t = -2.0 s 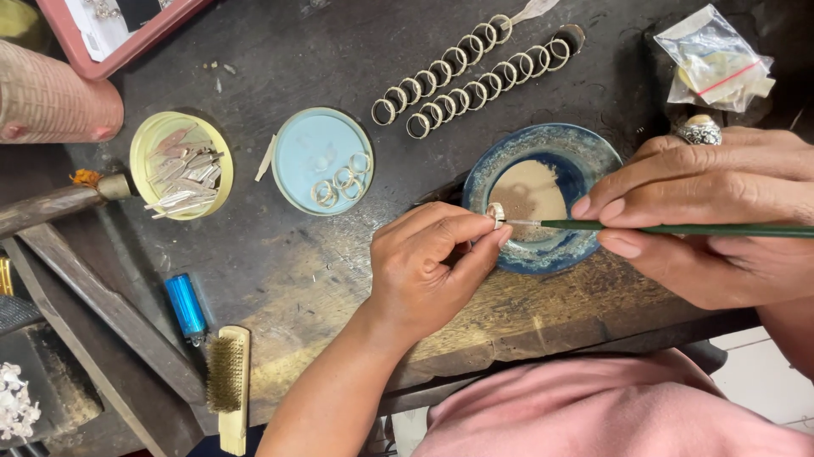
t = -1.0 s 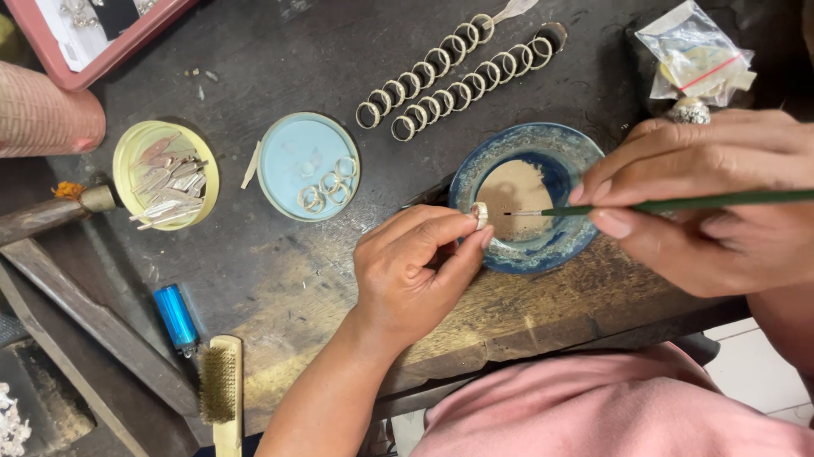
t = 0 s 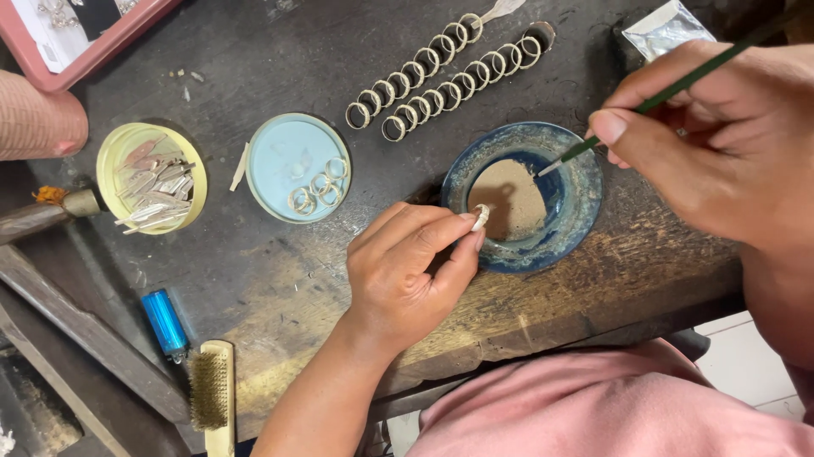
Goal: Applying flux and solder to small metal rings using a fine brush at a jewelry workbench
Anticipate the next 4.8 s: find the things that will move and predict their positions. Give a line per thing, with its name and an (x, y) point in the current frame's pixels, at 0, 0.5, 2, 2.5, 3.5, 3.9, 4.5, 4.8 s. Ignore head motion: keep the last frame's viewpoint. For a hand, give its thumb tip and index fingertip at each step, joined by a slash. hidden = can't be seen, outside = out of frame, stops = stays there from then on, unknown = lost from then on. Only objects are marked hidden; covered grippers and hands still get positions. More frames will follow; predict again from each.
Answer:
small silver ring: (480, 217) (478, 216) (479, 220) (479, 222) (475, 226) (463, 230) (455, 239) (453, 224)
fine green-handled paintbrush: (668, 91) (657, 246) (641, 251) (639, 260) (658, 163) outside (734, 246) (723, 110)
left hand: (476, 223)/(476, 222) (479, 224)/(475, 223) (475, 226)/(472, 227) (474, 229)/(473, 224) (469, 233)/(470, 236) (457, 235)/(458, 236) (445, 234)/(447, 243) (444, 230)/(447, 238)
right hand: (591, 111)/(605, 121) (577, 238)/(576, 218) (568, 242)/(566, 225) (569, 247)/(568, 231) (600, 206)/(607, 193) (760, 234)/(715, 213) (678, 207)/(670, 239) (682, 126)/(655, 141)

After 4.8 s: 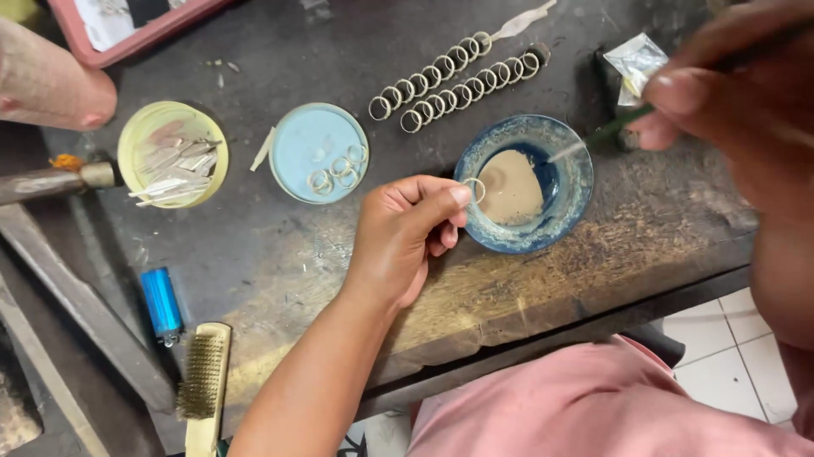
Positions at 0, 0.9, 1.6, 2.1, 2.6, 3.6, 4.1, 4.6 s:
fine green-handled paintbrush: (693, 80) (616, 69) (610, 159) (596, 164) (591, 165) (617, 72) (620, 99) (602, 164)
left hand: (464, 196)/(467, 205) (462, 194)/(463, 195) (455, 181)/(456, 188) (455, 180)/(455, 189) (453, 179)/(454, 190) (467, 189)/(484, 201) (465, 188)/(482, 197) (460, 186)/(479, 200)
right hand: (665, 88)/(642, 114) (581, 69)/(580, 111) (587, 160)/(580, 149) (549, 165)/(547, 157) (548, 164)/(545, 154) (571, 74)/(572, 93) (590, 94)/(579, 131) (549, 168)/(550, 151)

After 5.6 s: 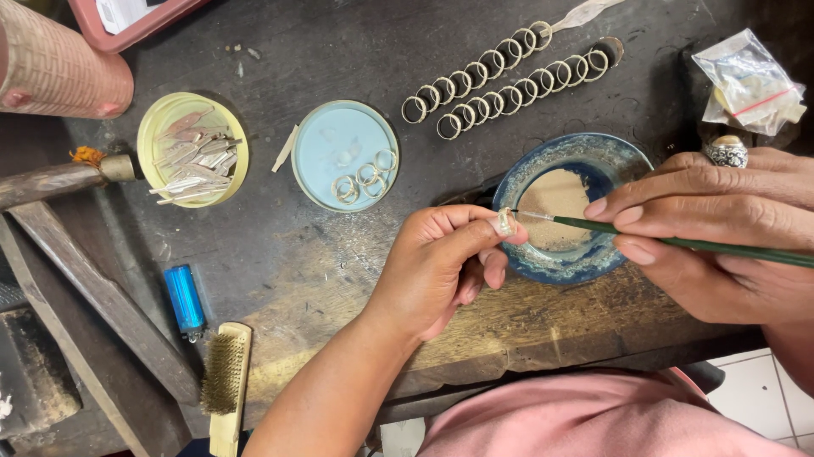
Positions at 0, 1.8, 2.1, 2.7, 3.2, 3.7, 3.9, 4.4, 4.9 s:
small silver ring: (505, 222) (517, 231) (535, 262) (571, 314) outside (629, 432) (629, 419) (622, 382) (614, 402)
fine green-handled paintbrush: (693, 244) outside outside outside (742, 439) (709, 413) (699, 394) (706, 380) (695, 396)
left hand: (506, 222)/(527, 237) (510, 241)/(506, 246) (528, 269)/(528, 270) (556, 330)/(557, 326) outside outside (624, 450)/outside (602, 437)/(606, 412) (568, 392)/(570, 358)
right hand: (616, 235)/(622, 210) outside/(803, 273) (717, 294)/(712, 289) outside/(802, 386) (673, 440)/(655, 392) (644, 428)/(618, 367) (633, 408)/(612, 350) (627, 387)/(624, 337) (622, 385)/(629, 377)

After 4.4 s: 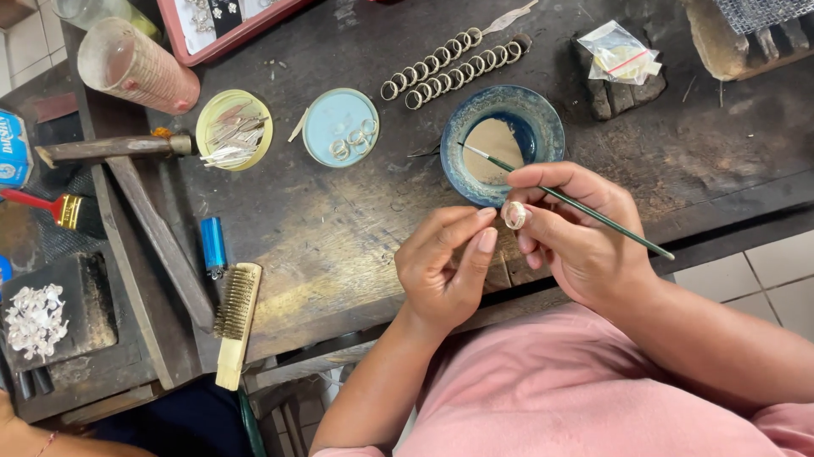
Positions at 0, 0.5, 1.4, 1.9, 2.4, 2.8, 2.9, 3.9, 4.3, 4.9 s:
small silver ring: (514, 215) (508, 228) (500, 239) (475, 220) (444, 119) (434, 111) (434, 112) (439, 110) stops
fine green-handled paintbrush: (566, 199) (558, 209) (542, 225) (596, 174) (587, 30) (576, 52) (597, 86) (557, 66) stops
left hand: (488, 231)/(490, 214) (475, 224)/(475, 199) (493, 241)/(487, 200) (471, 217)/(470, 195) (439, 119)/(442, 123) (433, 116)/(429, 106) (434, 116)/(429, 105) stops
right hand: (515, 214)/(512, 182) (515, 220)/(511, 198) (503, 227)/(502, 218) (556, 172)/(553, 156) (548, 31)/(534, 2) (558, 87)/(551, 59) (570, 99)/(563, 70) (547, 111)/(534, 80) stops

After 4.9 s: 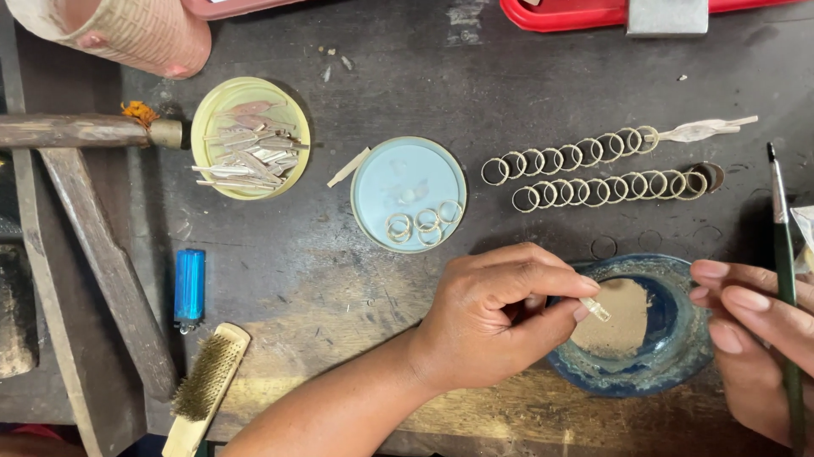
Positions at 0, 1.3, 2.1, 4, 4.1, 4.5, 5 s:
small silver ring: (595, 308) (608, 329) (596, 314) (601, 322) (593, 326) (599, 327) (604, 329)
fine green-handled paintbrush: (787, 296) (807, 407) outside hidden outside outside outside
left hand: (586, 303)/(593, 291) (597, 325)/(602, 311) (589, 313)/(595, 298) (588, 321)/(597, 312) (587, 320)/(597, 312) (592, 316)/(607, 309) (593, 322)/(607, 319)
right hand: (732, 334)/(735, 289) (758, 394)/(753, 319) outside/(761, 302) unknown

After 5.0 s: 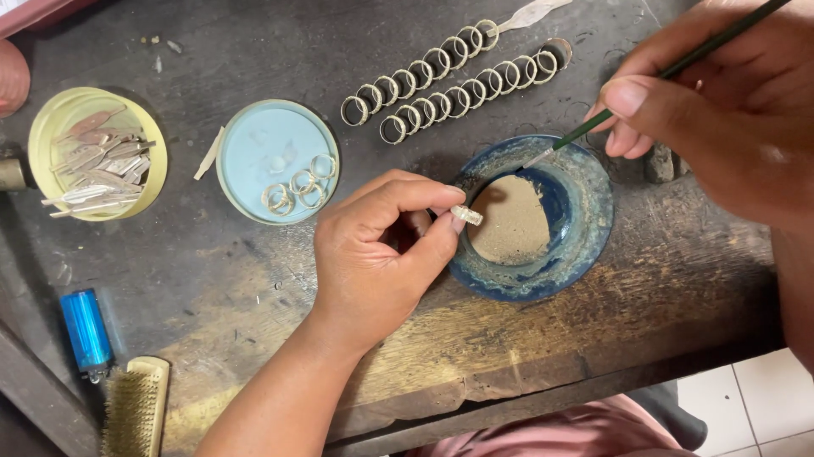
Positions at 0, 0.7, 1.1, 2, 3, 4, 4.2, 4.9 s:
fine green-handled paintbrush: (659, 79) (655, 86) (684, 123) (676, 227) (669, 236) (643, 183) (741, 176) (669, 87)
right hand: (617, 83)/(605, 91) (608, 92)/(598, 97) (656, 119)/(629, 146) (622, 230)/(608, 211) (628, 239)/(621, 218) (567, 246)/(573, 230) (776, 152)/(760, 187) (616, 95)/(614, 98)

